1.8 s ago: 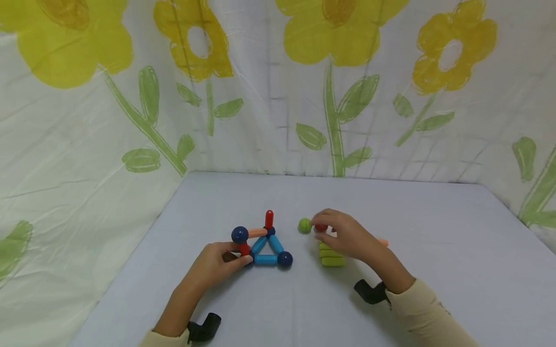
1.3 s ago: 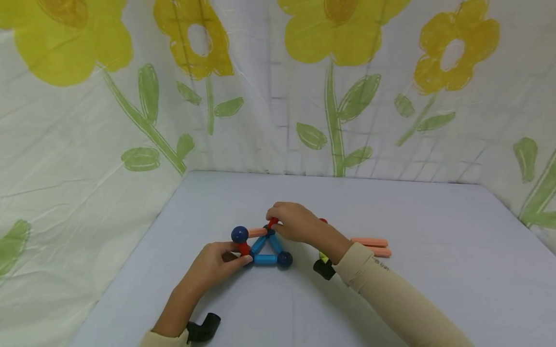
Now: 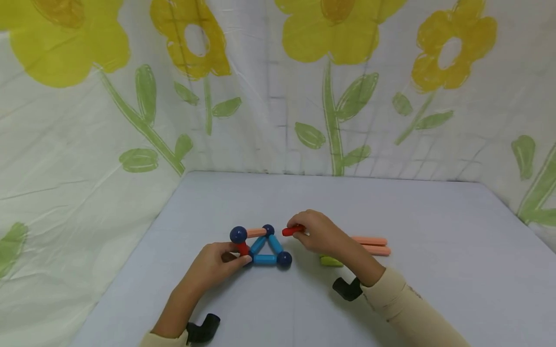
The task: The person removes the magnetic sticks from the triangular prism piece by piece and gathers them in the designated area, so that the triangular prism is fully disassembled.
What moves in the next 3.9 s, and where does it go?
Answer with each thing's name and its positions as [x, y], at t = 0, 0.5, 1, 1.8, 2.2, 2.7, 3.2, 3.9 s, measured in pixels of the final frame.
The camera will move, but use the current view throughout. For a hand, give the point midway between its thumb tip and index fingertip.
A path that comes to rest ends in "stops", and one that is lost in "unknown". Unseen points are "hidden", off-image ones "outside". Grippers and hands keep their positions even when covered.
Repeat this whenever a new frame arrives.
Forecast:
short red magnetic stick: [293, 230] [306, 244] [320, 257] [334, 273] stops
right hand: [288, 233] [303, 247] [315, 261] [331, 277] [333, 275] [334, 272] [301, 259] [231, 241]

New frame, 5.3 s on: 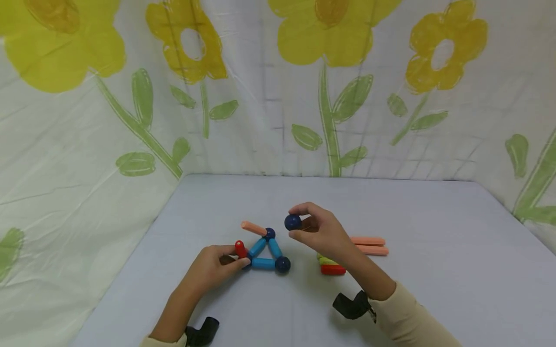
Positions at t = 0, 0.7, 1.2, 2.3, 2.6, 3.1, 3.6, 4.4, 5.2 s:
dark blue magnetic ball: [293, 223] [318, 217] [331, 216] [331, 224] stops
long peach magnetic stick: [254, 228] [254, 228] [254, 228] [254, 228] [254, 228] [254, 228] [269, 229] [285, 237] [291, 236]
right hand: [286, 224] [311, 219] [326, 216] [326, 218] [309, 214] [245, 225] [258, 232] [284, 237] [290, 237]

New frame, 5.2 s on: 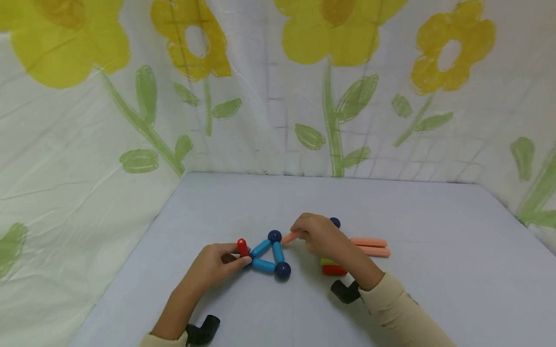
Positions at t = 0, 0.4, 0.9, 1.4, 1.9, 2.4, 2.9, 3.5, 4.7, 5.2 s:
long peach magnetic stick: [294, 236] [304, 236] [320, 238] [337, 241] [365, 250] [370, 256] [371, 258] [367, 255] [379, 256] [379, 256]
short red magnetic stick: [242, 248] [242, 248] [242, 248] [242, 248] [242, 248] [242, 248] [242, 248] [242, 248] [245, 252] [244, 262]
right hand: [292, 236] [301, 238] [318, 242] [336, 244] [362, 252] [370, 258] [370, 260] [354, 255] [238, 257] [238, 265]

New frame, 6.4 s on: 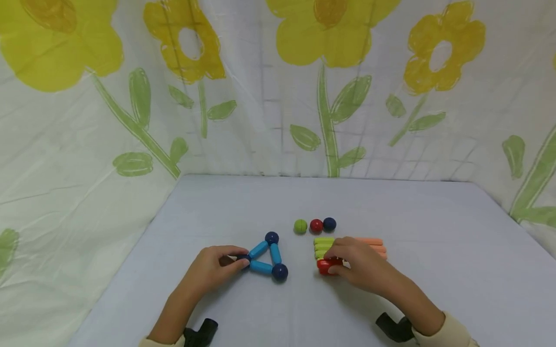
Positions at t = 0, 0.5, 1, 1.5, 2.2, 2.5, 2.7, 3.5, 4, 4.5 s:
short red magnetic stick: [328, 264] [333, 278] [333, 281] [334, 279] [337, 279] stops
dark blue magnetic ball: [280, 272] [280, 272] [280, 272] [280, 272] [280, 273] [280, 275] [285, 280] [321, 242] [343, 224] [344, 224]
right hand: [324, 269] [328, 283] [329, 284] [328, 282] [278, 280] [273, 282] [274, 288] [310, 247] [335, 228] [337, 225]

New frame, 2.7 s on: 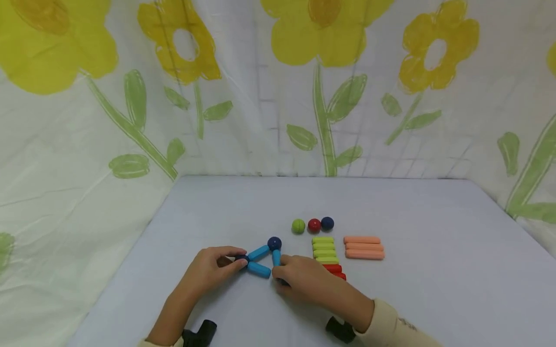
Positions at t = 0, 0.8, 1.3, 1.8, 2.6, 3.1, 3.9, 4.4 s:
dark blue magnetic ball: [283, 280] [319, 241] [341, 223] stops
short blue magnetic stick: [277, 259] [277, 259] [277, 259] [277, 259] [277, 259] [277, 259] [280, 264] [302, 259]
right hand: [272, 288] [308, 247] [333, 227] [335, 224] [335, 219] [293, 245] [279, 268] [303, 265]

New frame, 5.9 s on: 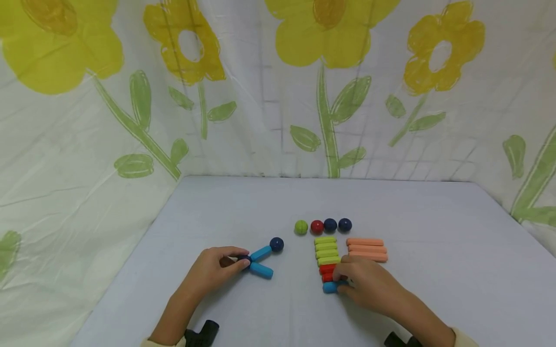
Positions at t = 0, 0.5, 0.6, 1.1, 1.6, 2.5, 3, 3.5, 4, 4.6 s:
short blue magnetic stick: [261, 270] [261, 270] [261, 270] [259, 270] [257, 282] [328, 326] [339, 306] [334, 297] stops
right hand: [332, 289] [320, 281] [311, 278] [262, 275] [260, 282] [336, 325] [344, 310] [338, 302] [335, 296] [332, 297]

